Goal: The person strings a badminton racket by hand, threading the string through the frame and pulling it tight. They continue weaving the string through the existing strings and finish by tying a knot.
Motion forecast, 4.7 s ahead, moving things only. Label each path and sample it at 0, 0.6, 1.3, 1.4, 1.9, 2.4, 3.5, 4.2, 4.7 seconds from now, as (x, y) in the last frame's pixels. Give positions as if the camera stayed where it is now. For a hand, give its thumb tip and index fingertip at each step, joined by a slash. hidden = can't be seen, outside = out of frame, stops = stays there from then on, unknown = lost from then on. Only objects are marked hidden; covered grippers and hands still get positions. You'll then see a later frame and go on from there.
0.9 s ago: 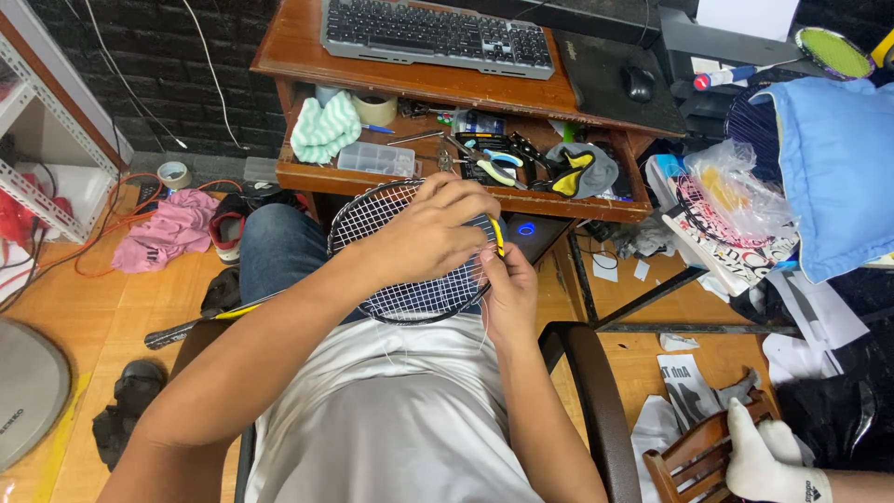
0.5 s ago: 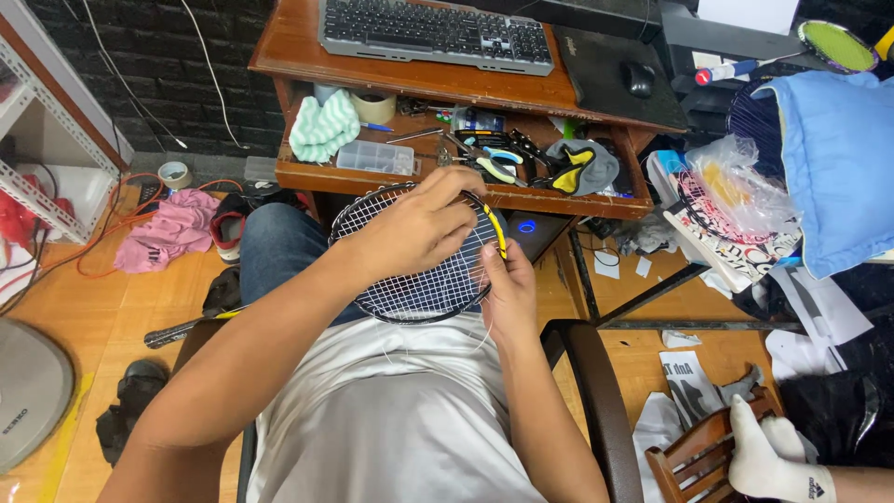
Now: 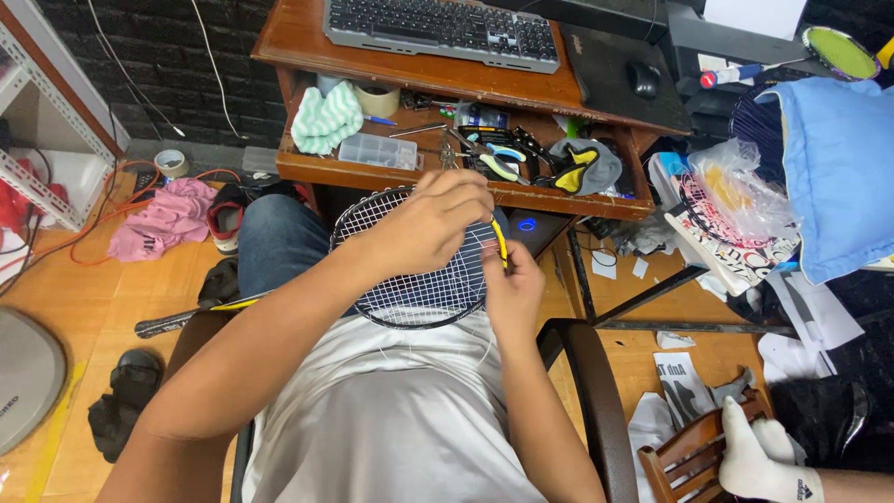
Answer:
black and yellow badminton racket: (408, 260) (404, 264) (402, 270) (402, 272) (406, 276) (402, 281) (399, 275) (412, 277) (409, 281)
white racket string: (487, 342) (488, 348) (485, 352) (485, 354) (487, 353) (482, 355) (476, 334) (463, 330) (453, 345)
left hand: (458, 227)/(483, 218) (457, 240)/(477, 226) (454, 237)/(455, 221) (448, 237)/(457, 216) (463, 245)/(462, 236) (443, 248)/(451, 230) (441, 233)/(440, 222) (447, 225)/(448, 218) (449, 234)/(450, 232)
right hand: (487, 248)/(484, 247) (483, 245)/(482, 244) (472, 244)/(473, 249) (475, 243)/(476, 246) (478, 250)/(476, 245) (467, 244)/(464, 238) (453, 228)/(450, 227) (467, 232)/(461, 231) (461, 240)/(465, 234)

